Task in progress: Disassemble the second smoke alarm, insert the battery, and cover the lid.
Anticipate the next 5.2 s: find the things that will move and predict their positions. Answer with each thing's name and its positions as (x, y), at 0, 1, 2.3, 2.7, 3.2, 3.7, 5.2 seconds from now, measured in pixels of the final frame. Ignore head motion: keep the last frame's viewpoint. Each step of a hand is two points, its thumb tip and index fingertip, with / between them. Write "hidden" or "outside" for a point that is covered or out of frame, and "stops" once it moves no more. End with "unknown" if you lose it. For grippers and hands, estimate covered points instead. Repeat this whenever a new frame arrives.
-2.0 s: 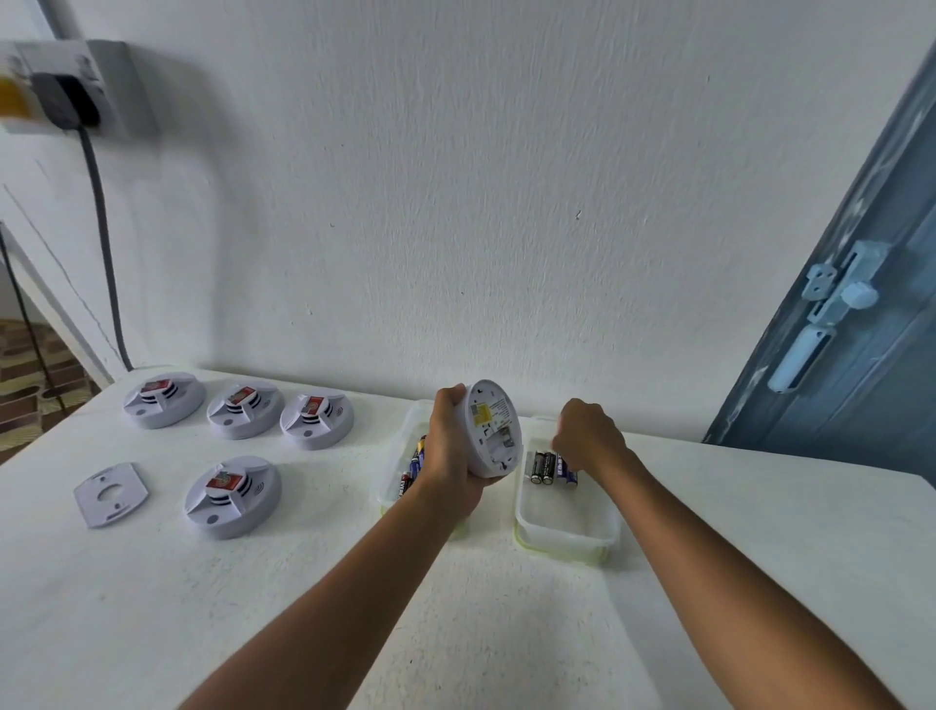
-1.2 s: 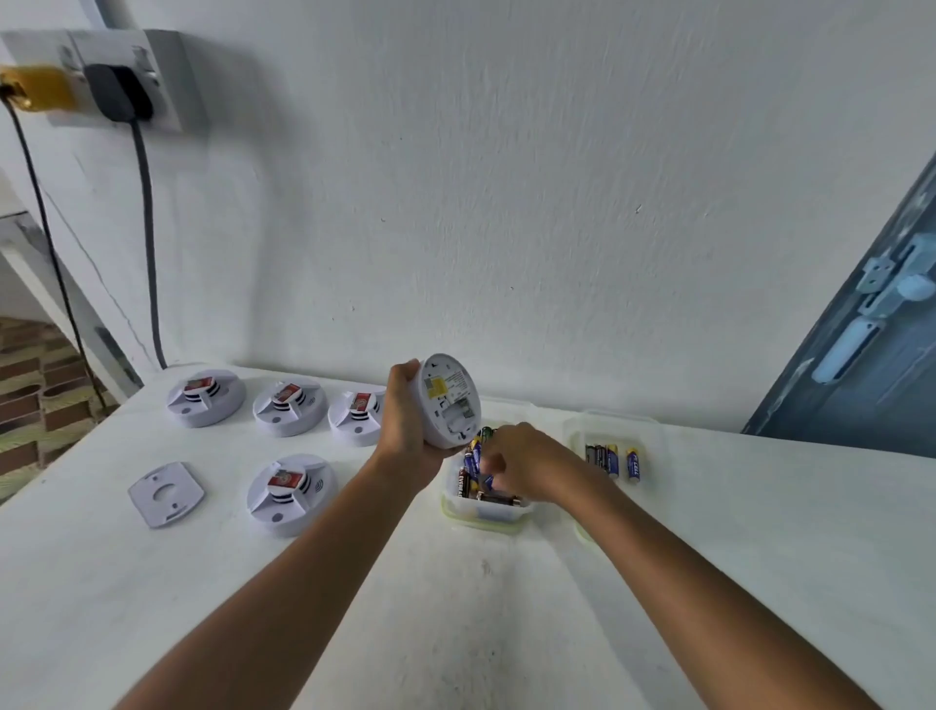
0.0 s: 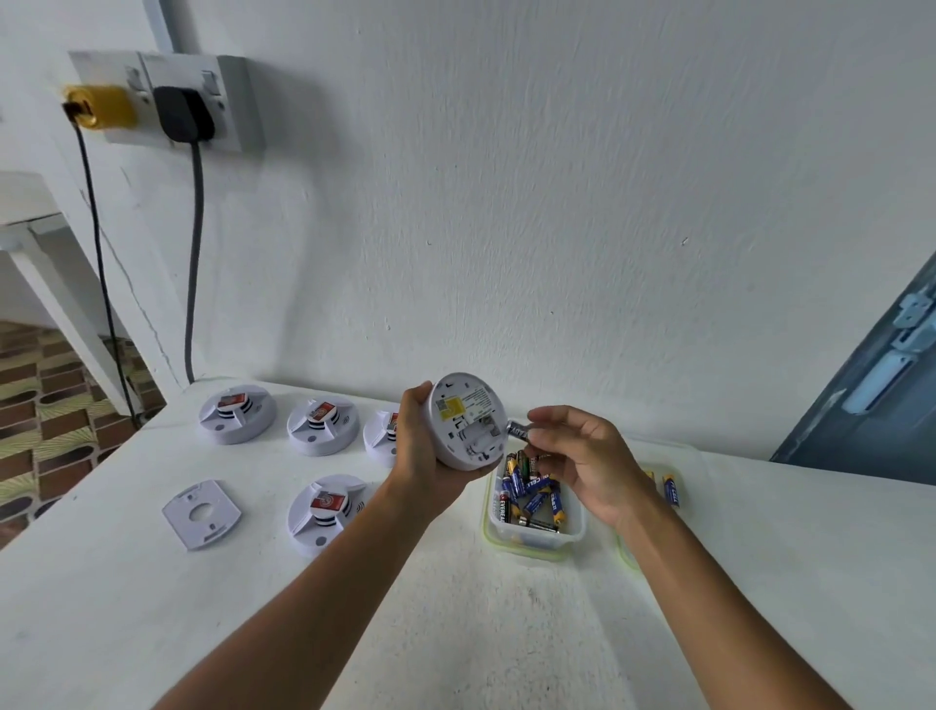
round white smoke alarm: (467, 422) (471, 404) (447, 427) (461, 420) (469, 427) (473, 422) (12, 572)
black AA battery: (521, 432) (487, 425) (463, 446) (477, 433) (482, 445) (478, 453) (48, 578)
black AA battery: hidden hidden (477, 426) (471, 423) (479, 433) (471, 437) (37, 570)
left hand: (436, 388)/(476, 388) (436, 374)/(487, 375) (423, 393)/(460, 399) (429, 387)/(472, 392) (440, 386)/(491, 394) (444, 381)/(496, 392) outside/(75, 530)
right hand: (530, 438)/(524, 419) (493, 424)/(504, 396) (480, 437)/(486, 421) (453, 439)/(502, 392) (446, 445)/(462, 401) (487, 426)/(476, 391) (183, 521)/(196, 509)

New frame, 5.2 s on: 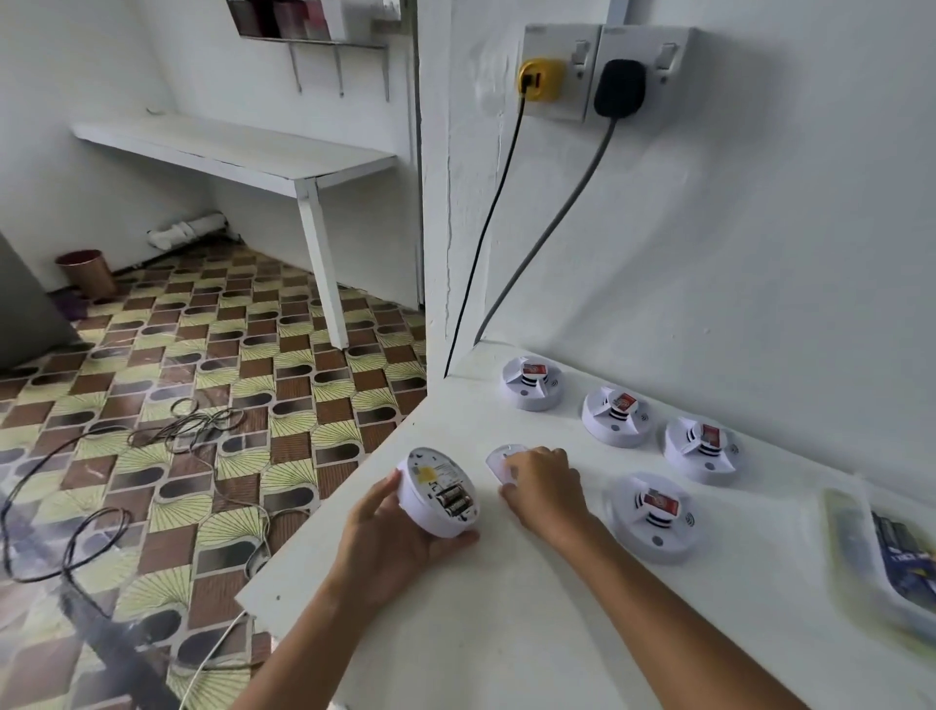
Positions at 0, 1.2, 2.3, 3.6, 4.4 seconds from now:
round white smoke alarm: (436, 492) (433, 501) (439, 496) (524, 513) (523, 520)
flat white mounting plate: (506, 464) (443, 495) (454, 498) hidden hidden
left hand: (423, 476)/(457, 467) (421, 479)/(464, 474) (445, 478)/(457, 450) (489, 522)/(487, 489) (485, 528)/(488, 496)
right hand: (508, 481)/(512, 472) (433, 514)/(443, 461) (450, 480)/(451, 472) (519, 559)/(538, 474) (518, 564)/(535, 480)

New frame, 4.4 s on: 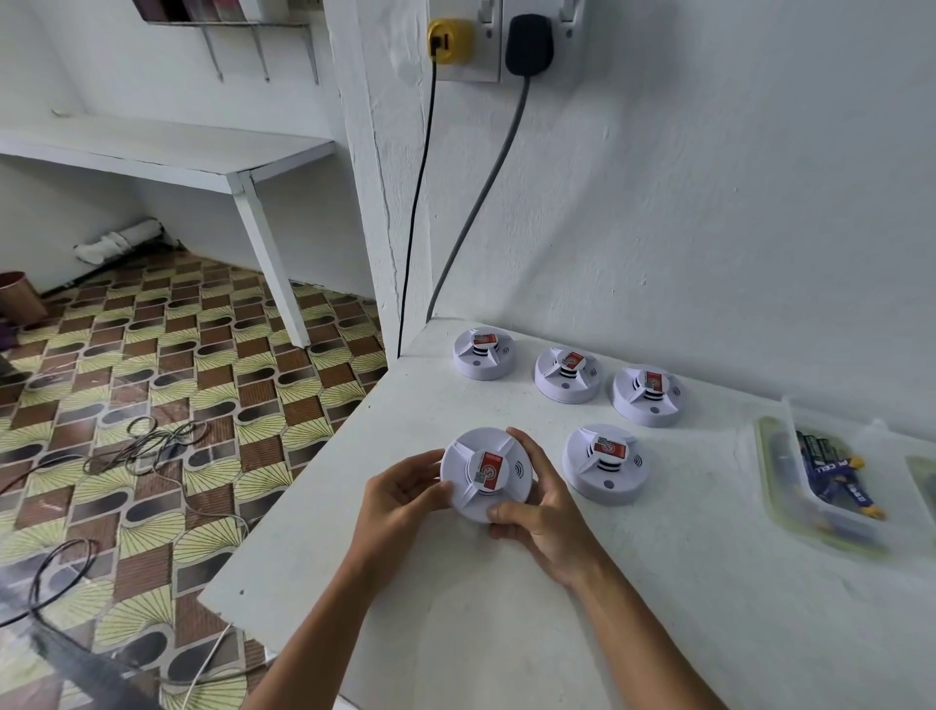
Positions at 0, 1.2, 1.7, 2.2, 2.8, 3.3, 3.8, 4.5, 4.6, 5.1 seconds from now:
right hand: (486, 516)/(496, 436) (488, 514)/(498, 436) (496, 484)/(498, 434) (485, 507)/(498, 437) (486, 513)/(499, 436) (485, 513)/(499, 436) (528, 439)/(498, 430) (547, 445)/(507, 432) stops

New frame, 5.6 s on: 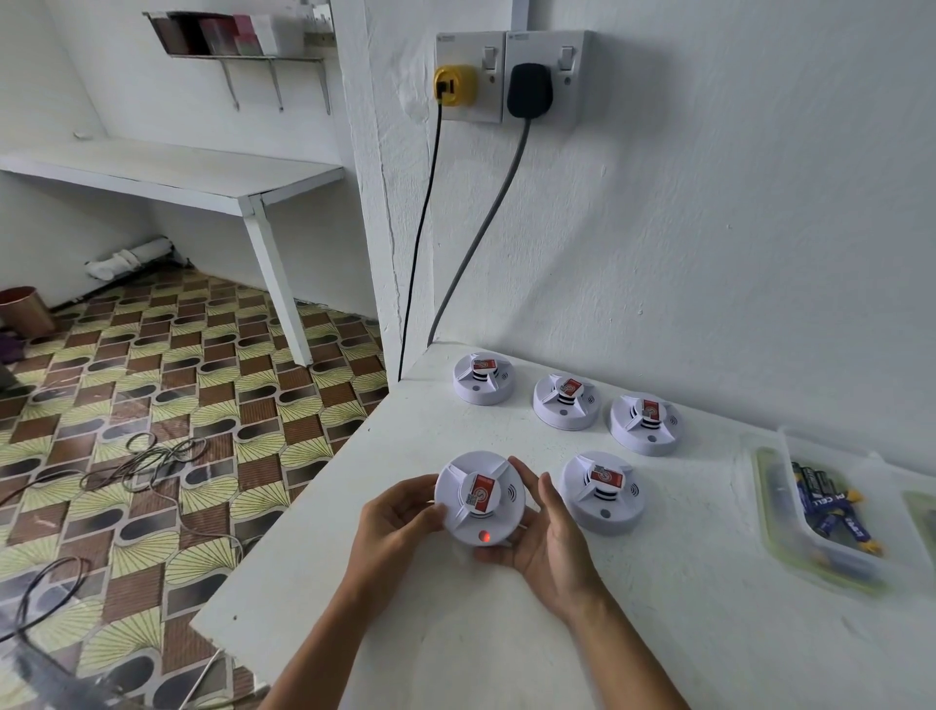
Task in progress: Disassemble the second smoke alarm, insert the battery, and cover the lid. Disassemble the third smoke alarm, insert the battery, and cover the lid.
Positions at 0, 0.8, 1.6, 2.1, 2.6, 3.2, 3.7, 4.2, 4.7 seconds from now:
round white smoke alarm: (480, 498) (482, 498) (479, 497) (472, 495) (493, 447) (522, 441) (505, 425) stops
round white smoke alarm: (483, 378) (483, 378) (483, 378) (483, 378) (483, 378) (483, 378) (483, 378) (497, 359) (518, 341)
round white smoke alarm: (603, 490) (603, 490) (603, 490) (603, 490) (571, 483) (600, 484) stops
left hand: (447, 508)/(450, 483) (446, 509)/(452, 484) (447, 510)/(450, 485) (483, 532)/(448, 457) (504, 491)/(471, 427) (520, 477)/(484, 418) (514, 415)/(487, 371) (515, 386)/(494, 349) (501, 331)/(542, 344)
right hand: (537, 477)/(500, 460) (530, 475)/(497, 464) (527, 479)/(493, 464) (520, 473)/(488, 463) (565, 470)/(570, 440) (569, 508)/(604, 448) (563, 447)/(582, 411) (517, 388)/(529, 353) (504, 383)/(540, 343)

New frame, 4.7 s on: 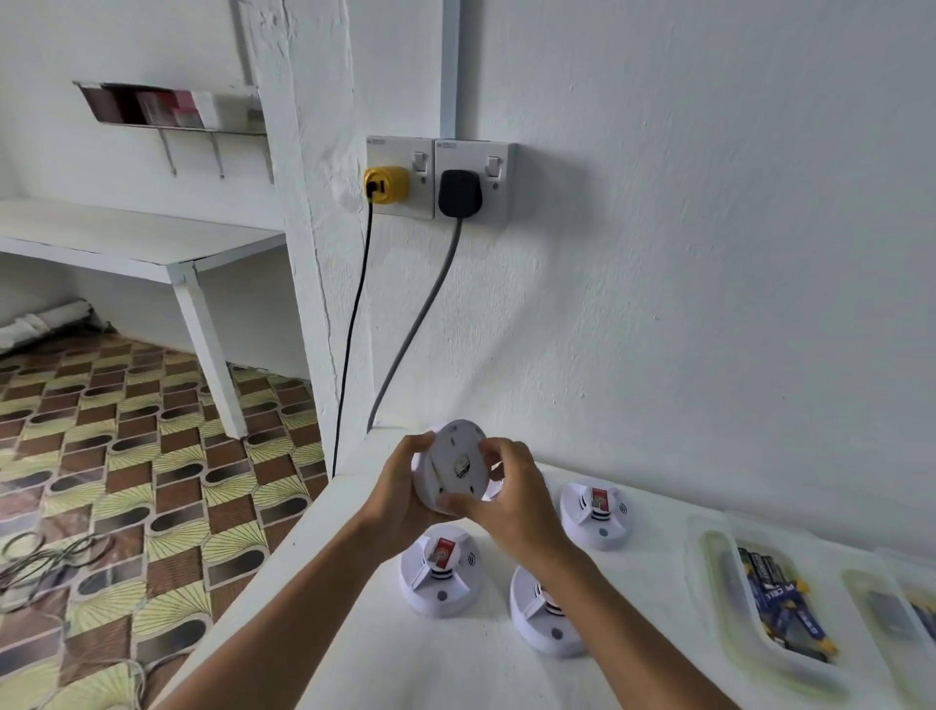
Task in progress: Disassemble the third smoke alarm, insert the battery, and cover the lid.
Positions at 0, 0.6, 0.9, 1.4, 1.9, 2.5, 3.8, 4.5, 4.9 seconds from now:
round white smoke alarm: (446, 468) (446, 525) (405, 495) (335, 479) (416, 470) outside outside outside outside
flat white mounting plate: (459, 466) (465, 503) (469, 473) (425, 490) stops
black AA battery: hidden hidden (432, 496) (376, 496) (429, 486) (785, 541) hidden hidden hidden
black AA battery: hidden hidden (425, 492) (362, 485) (424, 477) (887, 551) outside outside outside
left hand: (433, 437)/(479, 446) (447, 463)/(489, 495) (399, 450)/(438, 467) (326, 455)/(366, 463) (392, 444)/(430, 452) (829, 499)/(877, 515) outside/(916, 524) (872, 507)/(926, 530) (870, 511)/(922, 531)
right hand: (438, 498)/(476, 445) (446, 545)/(479, 485) (485, 460)/(481, 464) (448, 469)/(444, 466) (454, 474)/(453, 471) (865, 548)/(867, 542) outside outside/(924, 554) outside/(915, 553)

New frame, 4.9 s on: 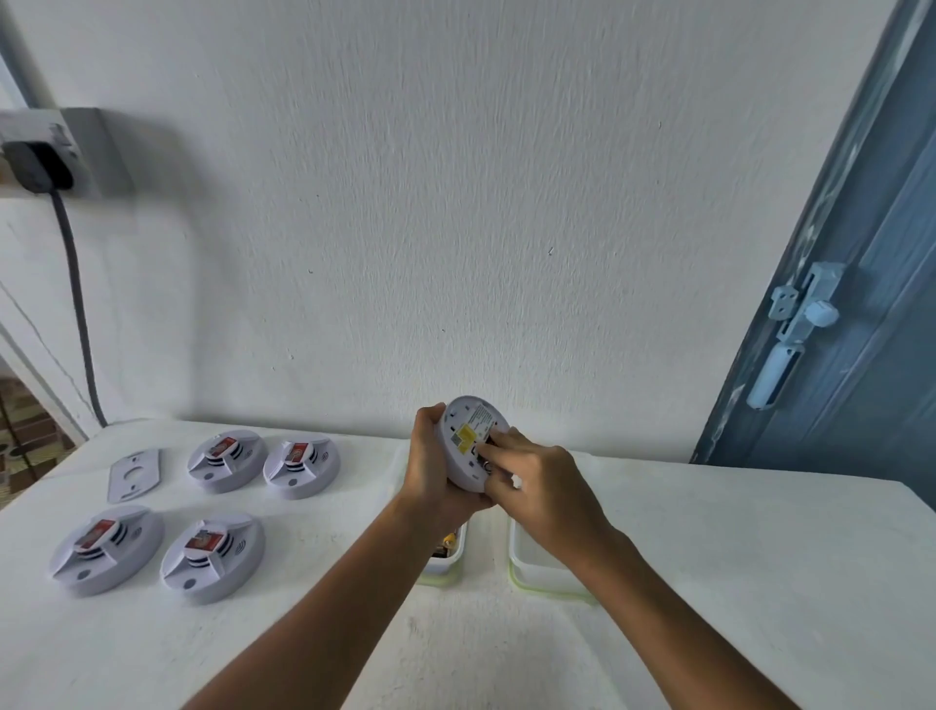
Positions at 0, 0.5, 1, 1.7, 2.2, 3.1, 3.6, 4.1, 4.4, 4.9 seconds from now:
round white smoke alarm: (472, 442) (468, 444) (453, 450) (369, 459) (347, 456) (347, 441) (352, 440) (332, 451) (325, 453) (333, 454)
black AA battery: (486, 454) (535, 480) (531, 537) (531, 537) (531, 537) (531, 537) (531, 537) (531, 537) (531, 537) hidden
blue and yellow AA battery: hidden hidden hidden hidden hidden (370, 457) (370, 455) (349, 466) (342, 466) (351, 469)
blue and yellow AA battery: hidden hidden hidden hidden hidden hidden (401, 524) (401, 520) (395, 519) (371, 440)
left hand: (453, 414)/(498, 424) (445, 411)/(485, 420) (429, 415)/(471, 426) (346, 424)/(386, 432) (324, 421)/(364, 430) (322, 409)/(367, 418) (324, 410)/(367, 413) (309, 422)/(354, 426) (299, 423)/(345, 427) (305, 422)/(354, 428)
right hand: (493, 469)/(475, 443) (530, 452)/(536, 459) (551, 514)/(548, 513) (469, 522)/(460, 538) (428, 482)/(420, 501) (379, 442)/(384, 430) (423, 494)/(413, 485) (417, 530)/(417, 522) (407, 514)/(411, 518) (398, 434)/(394, 427)

